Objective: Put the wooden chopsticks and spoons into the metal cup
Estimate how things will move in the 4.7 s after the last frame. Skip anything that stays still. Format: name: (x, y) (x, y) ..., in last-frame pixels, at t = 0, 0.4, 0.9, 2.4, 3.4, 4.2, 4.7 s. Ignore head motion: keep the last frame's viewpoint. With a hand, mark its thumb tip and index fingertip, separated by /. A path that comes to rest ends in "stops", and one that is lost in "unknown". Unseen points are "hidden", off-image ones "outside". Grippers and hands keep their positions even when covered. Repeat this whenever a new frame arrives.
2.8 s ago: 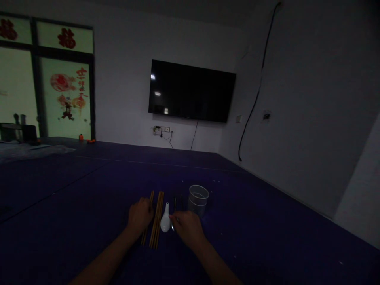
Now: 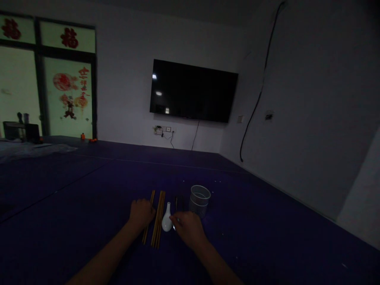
pair of wooden chopsticks: (149, 216) (149, 216) (149, 210) (219, 187) (214, 185) stops
left hand: (152, 209)/(149, 211) (151, 208)/(148, 210) (151, 203)/(149, 206) (164, 206)/(164, 210) (160, 206)/(157, 211) (159, 209)/(155, 215) (160, 209)/(155, 216)
right hand: (172, 217)/(174, 224) (172, 217)/(174, 224) (172, 216)/(173, 223) (214, 186)/(209, 192) (214, 190)/(216, 185) (172, 213)/(175, 225) (173, 212)/(176, 222)

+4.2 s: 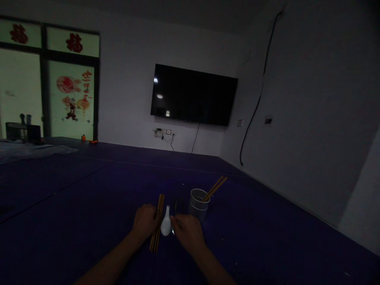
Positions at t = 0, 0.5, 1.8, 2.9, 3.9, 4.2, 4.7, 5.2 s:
pair of wooden chopsticks: (156, 222) (156, 223) (154, 222) (150, 222) (150, 222) (150, 222) (149, 222) (149, 218)

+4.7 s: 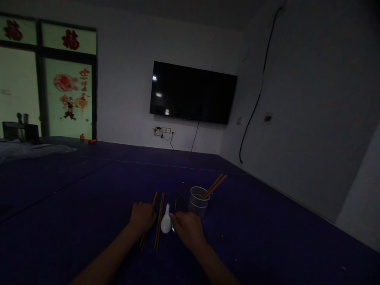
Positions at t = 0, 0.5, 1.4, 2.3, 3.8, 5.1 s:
pair of wooden chopsticks: (149, 220) (149, 216) (186, 200) (224, 192) (217, 188) (217, 188)
left hand: (154, 212)/(150, 214) (152, 213)/(149, 213) (171, 210)/(172, 209) (164, 209)/(168, 201) (163, 208)/(165, 201) (160, 212)/(157, 216)
right hand: (171, 215)/(175, 225) (171, 214)/(175, 225) (179, 203)/(173, 206) (221, 188)/(215, 191) (211, 193)/(225, 188) (165, 226)/(167, 230)

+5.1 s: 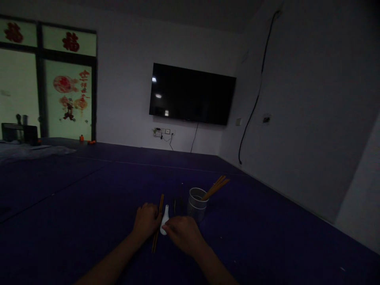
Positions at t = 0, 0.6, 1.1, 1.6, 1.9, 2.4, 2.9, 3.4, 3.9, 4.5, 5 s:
pair of wooden chopsticks: (158, 223) (157, 222) (152, 222) (153, 222) (153, 222) (153, 222) (152, 221) (152, 221) (155, 206) (183, 208) (193, 204)
left hand: (159, 214)/(157, 218) (158, 214)/(162, 217) (156, 214)/(157, 217) (159, 212)/(151, 215) (158, 213)/(152, 217) (156, 212)/(152, 216) (155, 211)/(152, 216) (155, 213)/(152, 215) (157, 202)/(156, 207) (173, 218)/(174, 218) (175, 221)/(173, 221)
right hand: (164, 227)/(166, 232) (165, 227)/(167, 233) (165, 227)/(168, 233) (165, 227)/(168, 233) (165, 227)/(168, 233) (165, 227)/(168, 233) (165, 227)/(168, 233) (166, 227)/(168, 233) (169, 218)/(167, 221) (178, 211)/(172, 218) (188, 204)/(179, 208)

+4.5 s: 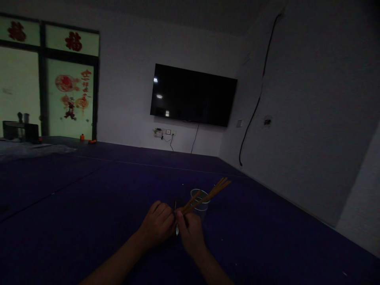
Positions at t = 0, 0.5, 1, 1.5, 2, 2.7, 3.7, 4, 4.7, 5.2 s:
pair of wooden chopsticks: (183, 210) (194, 205) (232, 206) (225, 193) (221, 191) (216, 191) stops
left hand: (173, 219)/(174, 220) (175, 222)/(173, 222) (169, 212)/(170, 208) (168, 212)/(168, 214) (168, 212)/(169, 215) (167, 212)/(168, 215) (168, 215)/(162, 221) (168, 217)/(162, 223) stops
right hand: (178, 212)/(172, 219) (188, 205)/(179, 209) (220, 201)/(214, 198) (218, 193)/(213, 195) (216, 193)/(210, 196) (211, 193)/(210, 199) (170, 223)/(172, 231) (169, 228)/(169, 230) (168, 234)/(166, 225) (167, 234)/(167, 228)

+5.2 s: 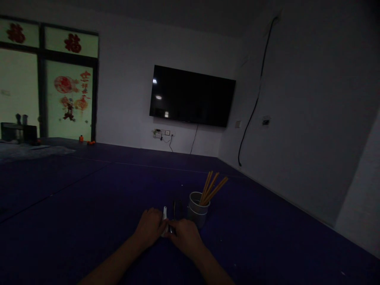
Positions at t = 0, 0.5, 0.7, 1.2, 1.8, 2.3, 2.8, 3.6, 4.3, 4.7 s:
white ceramic spoon: (164, 222) (163, 221) (162, 221) (163, 216) (172, 209) (181, 204) (214, 198) (205, 204) (205, 206) (209, 205)
left hand: (166, 220)/(161, 224) (165, 217)/(161, 223) (164, 217)/(161, 222) (164, 218)/(161, 225) (168, 220)/(167, 225) (173, 221)/(169, 224) (171, 219)/(167, 226) stops
right hand: (166, 235)/(166, 229) (166, 233)/(165, 230) (166, 231)/(166, 231) (167, 229)/(166, 229) (176, 209)/(172, 204) (194, 200)/(186, 200) (226, 199)/(218, 198) (208, 198)/(207, 194) (204, 201)/(203, 202) (205, 197)/(205, 198)

